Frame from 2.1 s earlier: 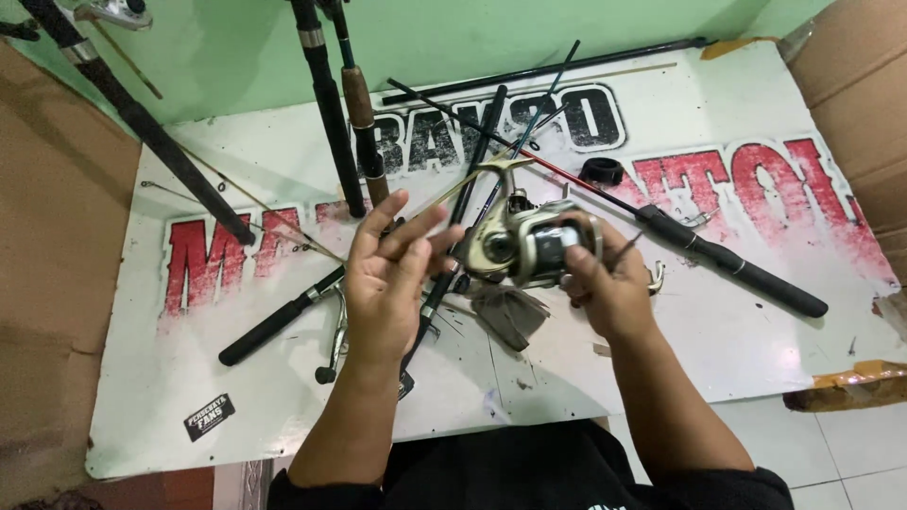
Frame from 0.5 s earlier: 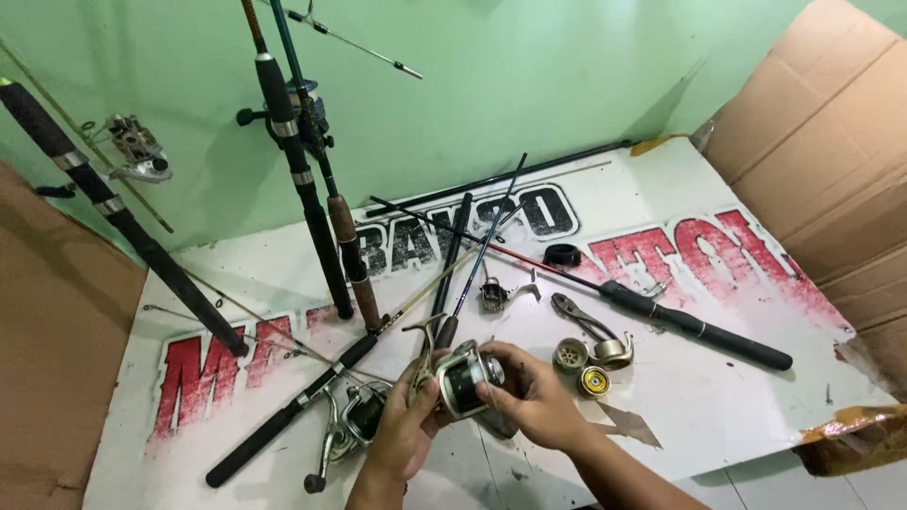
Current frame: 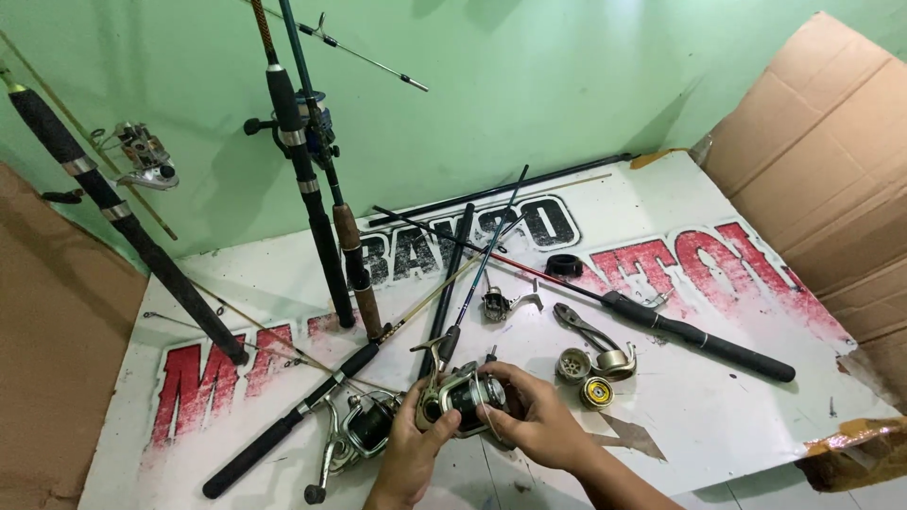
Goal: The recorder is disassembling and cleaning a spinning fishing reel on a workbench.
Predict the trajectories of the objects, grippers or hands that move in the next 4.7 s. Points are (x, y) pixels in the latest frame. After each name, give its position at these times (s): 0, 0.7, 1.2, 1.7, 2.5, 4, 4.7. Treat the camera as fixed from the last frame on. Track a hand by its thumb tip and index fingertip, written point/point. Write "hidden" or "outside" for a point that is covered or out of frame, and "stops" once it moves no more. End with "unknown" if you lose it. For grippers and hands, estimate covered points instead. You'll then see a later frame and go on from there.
gold and silver spinning reel: (456, 397) (454, 408) (451, 408) (440, 405) (449, 418) stops
thin dark metal tool: hidden hidden hidden (523, 388) hidden hidden (504, 373)
left hand: (454, 414)/(445, 377) (455, 426)/(446, 391) (450, 423)/(441, 386) (447, 429)/(426, 390) (407, 390)/(446, 393) (421, 378)/(445, 404) (422, 403)/(438, 401)
right hand: (487, 415)/(477, 375) (481, 424)/(472, 389) (490, 406)/(480, 392) (493, 407)/(483, 392) (495, 427)/(489, 408) (483, 428)/(482, 421) (495, 412)/(485, 406)

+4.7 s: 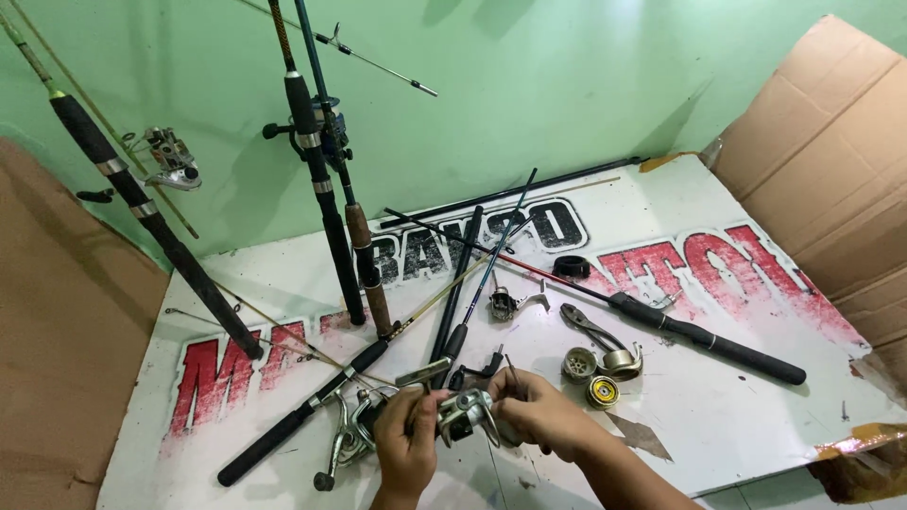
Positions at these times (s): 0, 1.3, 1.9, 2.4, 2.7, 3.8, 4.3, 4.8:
left hand: (431, 399)/(446, 398) (423, 389)/(445, 397) (414, 384)/(440, 398) (429, 394)/(444, 390) (448, 417)/(437, 391) (450, 423)/(441, 399) (446, 416)/(442, 397) (460, 429)/(445, 407)

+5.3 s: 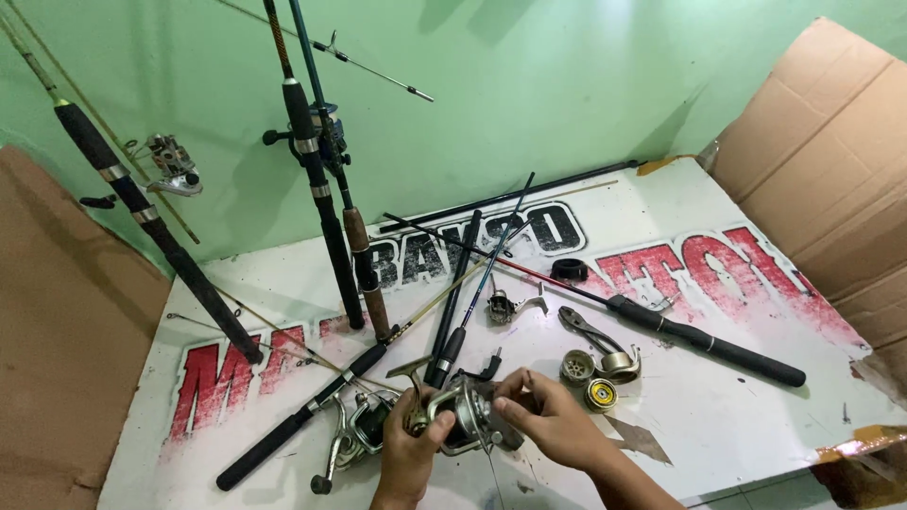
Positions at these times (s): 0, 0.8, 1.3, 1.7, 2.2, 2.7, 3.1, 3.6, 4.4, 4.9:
left hand: (447, 417)/(441, 403) (455, 421)/(442, 402) (440, 401)/(445, 388) (419, 389)/(443, 395) (414, 386)/(441, 402) (420, 394)/(443, 404) (409, 392)/(436, 408) (412, 391)/(441, 407) (416, 394)/(433, 401) (409, 389)/(434, 399)
right hand: (498, 404)/(501, 408) (494, 406)/(492, 408) (499, 414)/(483, 398) (493, 394)/(496, 408) (496, 428)/(489, 416) (495, 407)/(500, 419) (499, 416)/(490, 414) (493, 424)/(486, 405) (491, 413)/(487, 409) (492, 399)/(496, 411)

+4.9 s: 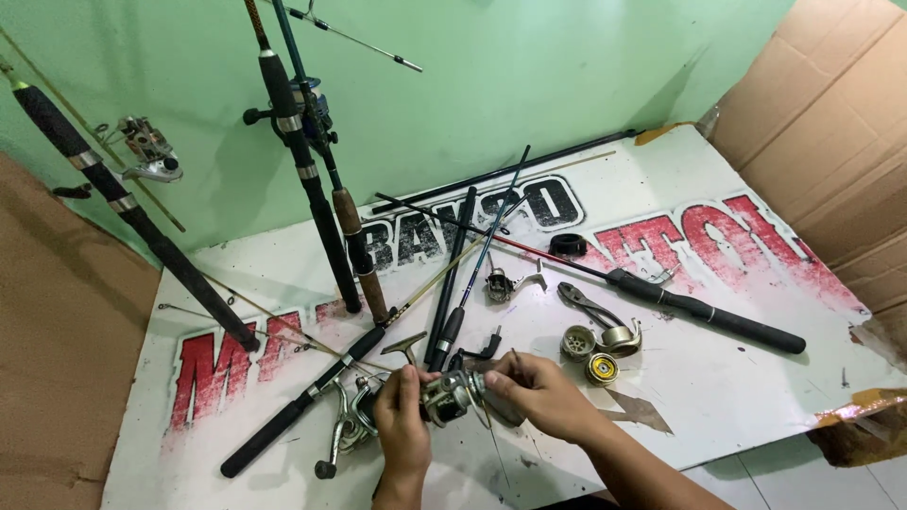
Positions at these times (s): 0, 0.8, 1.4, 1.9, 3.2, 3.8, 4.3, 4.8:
gold and silver spinning reel: (446, 397) (448, 392) (449, 392) (455, 382) (453, 386) (451, 379) (453, 375) (452, 372)
thin dark metal tool: (517, 364) (523, 360) (521, 367) (534, 355) (522, 354) (522, 352) (516, 345) (524, 344)
left hand: (406, 372)/(433, 381) (409, 363)/(436, 377) (408, 365)/(433, 379) (470, 411)/(444, 369) (466, 406)/(442, 376) (463, 397)/(441, 369) (463, 391)/(445, 367) (457, 391)/(438, 363)
right hand: (491, 379)/(495, 391) (491, 379)/(490, 386) (493, 383)/(493, 391) (502, 379)/(498, 378) (502, 376)/(499, 381) (497, 362)/(496, 373) (498, 372)/(494, 367) (496, 358)/(497, 371)

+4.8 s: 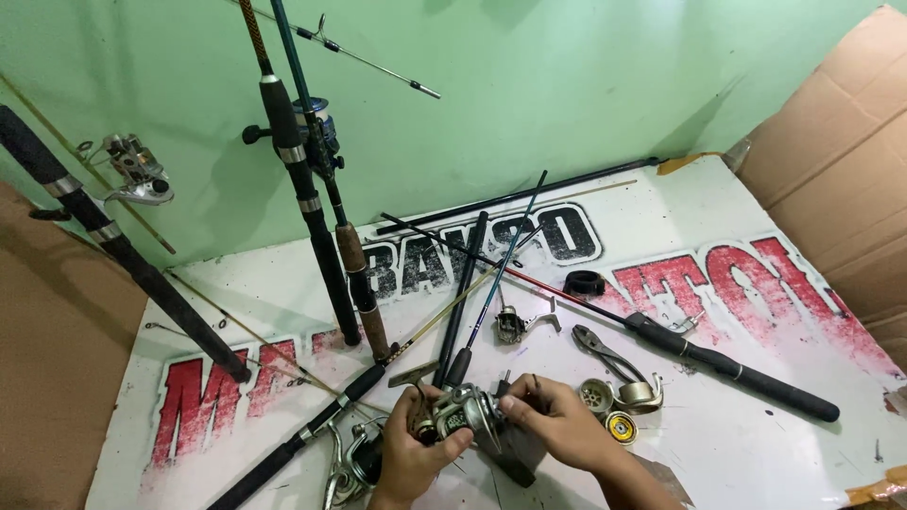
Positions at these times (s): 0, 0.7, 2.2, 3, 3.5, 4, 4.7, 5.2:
gold and silver spinning reel: (459, 415) (463, 430) (449, 437) (451, 429) (450, 433) (449, 440) (452, 439) (443, 446)
thin dark metal tool: (539, 390) (530, 391) hidden (533, 403) (496, 410) (509, 410) (527, 410) (529, 410)
left hand: (463, 437)/(444, 403) (476, 460)/(448, 415) (455, 451)/(443, 413) (456, 446)/(437, 415) (454, 448)/(437, 412) (452, 453)/(435, 415) (458, 459)/(439, 423) (465, 467)/(428, 429)
right hand: (508, 403)/(507, 416) (510, 411)/(506, 424) (507, 452)/(498, 441) (500, 428)/(497, 424) (508, 425)/(502, 416) (509, 452)/(493, 433) (504, 446)/(500, 432) (499, 439)/(497, 430)

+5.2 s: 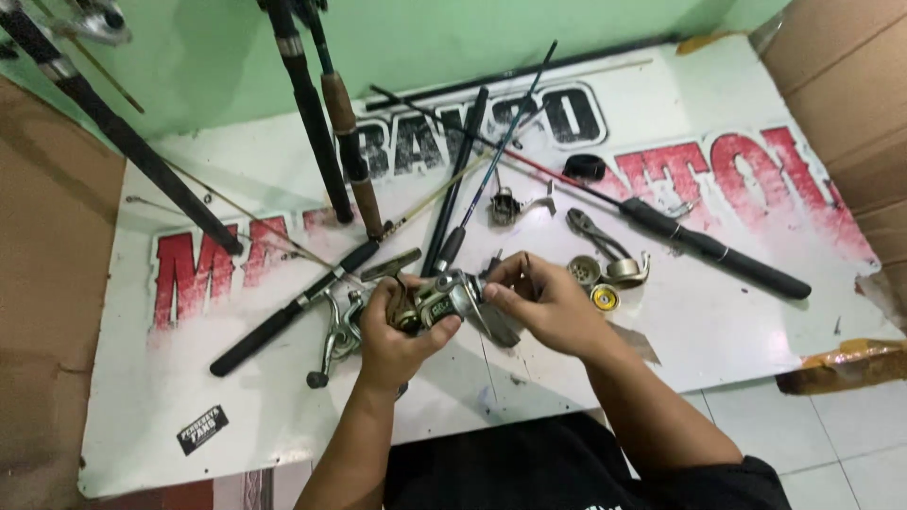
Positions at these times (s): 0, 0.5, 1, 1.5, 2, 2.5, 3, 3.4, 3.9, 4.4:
left hand: (459, 319)/(423, 287) (453, 330)/(421, 296) (449, 312)/(429, 285) (444, 320)/(423, 292) (438, 328)/(423, 298) (444, 324)/(425, 295) (450, 331)/(426, 294) (453, 334)/(428, 291) (449, 325)/(424, 273) (465, 335)/(435, 277)
right hand: (493, 295)/(491, 288) (502, 293)/(491, 286) (496, 296)/(489, 295) (476, 323)/(468, 285) (479, 318)/(474, 293) (483, 307)/(476, 280) (481, 309)/(483, 297) (483, 302)/(486, 297) (488, 313)/(489, 296) (492, 311)/(487, 279)

